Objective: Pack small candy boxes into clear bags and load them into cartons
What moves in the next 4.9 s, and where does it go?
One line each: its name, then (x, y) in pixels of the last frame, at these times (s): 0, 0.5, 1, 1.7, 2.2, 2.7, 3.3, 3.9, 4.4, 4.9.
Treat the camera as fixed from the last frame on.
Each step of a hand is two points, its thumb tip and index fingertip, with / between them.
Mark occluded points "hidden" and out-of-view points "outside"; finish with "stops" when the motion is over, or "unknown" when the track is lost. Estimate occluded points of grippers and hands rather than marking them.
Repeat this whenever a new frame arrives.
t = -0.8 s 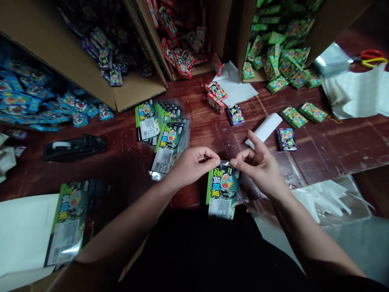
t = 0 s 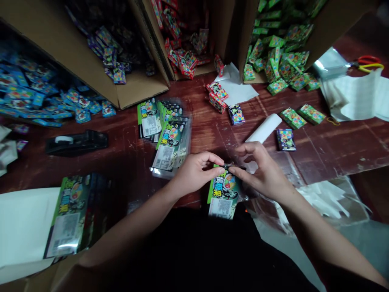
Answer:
clear bag with green printed card: (224, 193) (177, 168) (71, 220) (56, 217) stops
clear bag with green printed card: (168, 148) (168, 148) (168, 148) (171, 164) (172, 177) (188, 164) (160, 154) stops
left hand: (225, 171)/(224, 166) (194, 186)/(161, 149) (77, 212)/(34, 192) (174, 165)/(173, 154) (175, 184)/(182, 160) (179, 154)/(180, 141) (151, 152)/(156, 150) (69, 123)/(60, 100) (77, 106)/(92, 102) (53, 116)/(76, 106)
right hand: (233, 169)/(232, 157) (173, 154)/(173, 150) (151, 167)/(153, 139) (183, 168)/(177, 159) (184, 168)/(187, 170) (188, 139)/(194, 147) (163, 148)/(164, 141) (123, 92)/(94, 65) (118, 69)/(104, 67) (159, 94)/(144, 89)

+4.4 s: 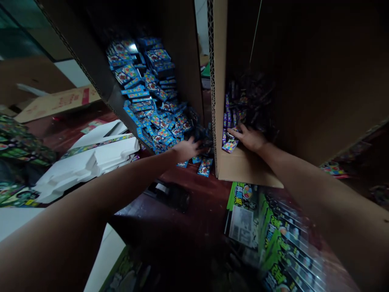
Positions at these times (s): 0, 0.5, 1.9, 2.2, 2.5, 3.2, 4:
small blue candy box: hidden hidden (238, 212) (238, 212) (238, 212) (238, 212) outside
small purple candy box: hidden (261, 184) (338, 248) stops
left hand: (193, 153)/(203, 152) (187, 180)/(206, 173) outside outside outside outside unknown
right hand: (240, 136)/(229, 130) (302, 207)/(280, 187) unknown

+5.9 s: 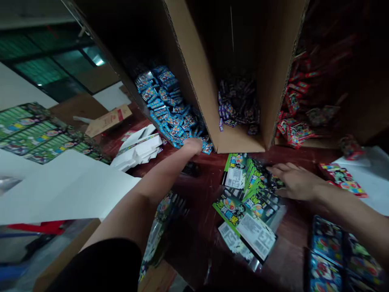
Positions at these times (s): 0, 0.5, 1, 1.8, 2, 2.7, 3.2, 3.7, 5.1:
clear bag with green printed card: (246, 225) (246, 225) (246, 225) (246, 225) (246, 225) outside outside outside outside
small blue candy box: hidden hidden (236, 158) outside outside outside outside outside hidden
small purple candy box: (275, 180) outside outside outside outside outside outside outside outside
right hand: (277, 188)/(266, 168) outside outside outside outside outside outside outside outside

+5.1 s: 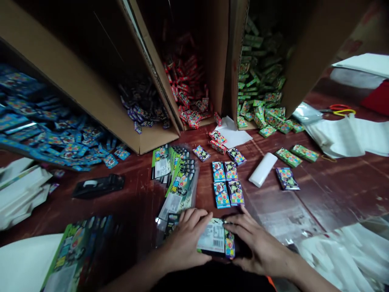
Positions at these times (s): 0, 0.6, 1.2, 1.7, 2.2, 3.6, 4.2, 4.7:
clear bag with green printed card: (204, 235) (201, 215) (201, 215) (201, 215) (201, 215) (211, 230) (215, 239) (220, 215)
small red candy box: (218, 147) (218, 147) (237, 186) (250, 197) (263, 207) (241, 225) (238, 240) hidden
small green candy box: (267, 131) (267, 131) (290, 186) (287, 218) (286, 203) (255, 230) (250, 241) hidden
left hand: (206, 260)/(214, 217) (217, 165)/(213, 148) (240, 201)/(237, 171) (268, 239)/(294, 237) (264, 228)/(269, 204) (217, 249)/(218, 212) (220, 261)/(223, 221) (231, 231)/(219, 194)
right hand: (239, 264)/(224, 229) (259, 145)/(263, 135) (293, 168)/(286, 170) (288, 237)/(285, 199) (293, 204)/(302, 204) (247, 245)/(247, 209) (259, 266)/(245, 224) (246, 231)/(242, 208)

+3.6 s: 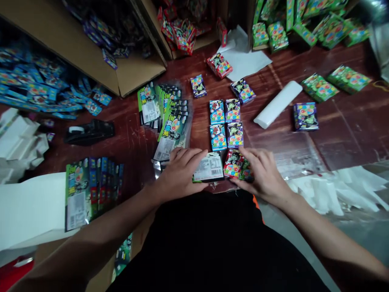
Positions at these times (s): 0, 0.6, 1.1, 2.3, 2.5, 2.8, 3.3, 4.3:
clear bag with green printed card: (198, 168) (201, 175) (206, 152) (203, 144) (203, 144) (207, 142) (211, 143) (215, 138)
folded white label sheet: (278, 104) (278, 104) (278, 104) (278, 104) (278, 104) (278, 104) (275, 100) (258, 116)
small red candy box: (232, 164) (226, 176) hidden hidden hidden hidden hidden hidden
small green candy box: (246, 168) (238, 177) hidden hidden hidden hidden hidden hidden
left hand: (205, 182)/(208, 152) (208, 191)/(213, 160) (220, 168)/(207, 133) (206, 121)/(207, 125) (206, 121)/(207, 125) (209, 131)/(208, 125) (210, 123)/(210, 125) (250, 89)/(242, 95)
right hand: (235, 180)/(240, 148) (244, 194)/(236, 163) (235, 168)/(234, 146) (223, 125)/(223, 127) (223, 123)/(224, 126) (229, 125)/(228, 127) (256, 121)/(242, 113) (272, 85)/(266, 95)

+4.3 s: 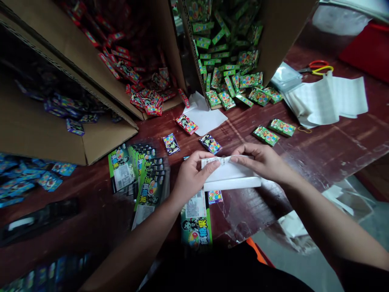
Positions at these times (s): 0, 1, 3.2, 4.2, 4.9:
clear bag with green printed card: (196, 219) (188, 227) (174, 248) (159, 252) (162, 267)
folded white label sheet: (231, 173) (223, 166) (226, 169) stops
left hand: (217, 162)/(213, 163) (188, 194)/(189, 188) (181, 242)/(171, 205) (166, 210)/(168, 210) (171, 226)/(174, 216)
right hand: (233, 160)/(232, 161) (231, 174)/(229, 149) (202, 221)/(212, 181) (177, 208)/(194, 166) (179, 219)/(176, 206)

